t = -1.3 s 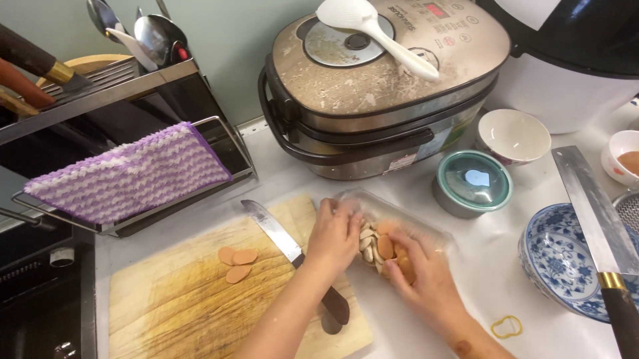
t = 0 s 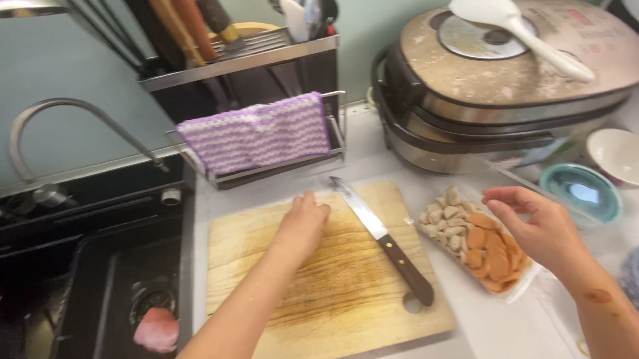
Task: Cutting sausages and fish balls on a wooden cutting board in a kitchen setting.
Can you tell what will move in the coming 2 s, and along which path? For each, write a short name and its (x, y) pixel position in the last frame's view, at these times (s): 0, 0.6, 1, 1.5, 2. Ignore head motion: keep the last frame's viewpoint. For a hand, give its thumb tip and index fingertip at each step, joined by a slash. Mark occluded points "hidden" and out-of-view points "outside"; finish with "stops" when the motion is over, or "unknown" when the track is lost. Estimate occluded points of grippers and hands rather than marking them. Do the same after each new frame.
small bunch of sausage slices: hidden (516, 238) (494, 229) stops
left hand: (318, 229)/(320, 225) (511, 234)/(526, 232) (485, 230)/(488, 207) (321, 215)/(328, 201) (407, 207)/(417, 191)
right hand: (491, 205)/(488, 196) (547, 225)/(540, 212) (520, 241)/(516, 223) (521, 233)/(516, 222) (561, 238)/(555, 222)

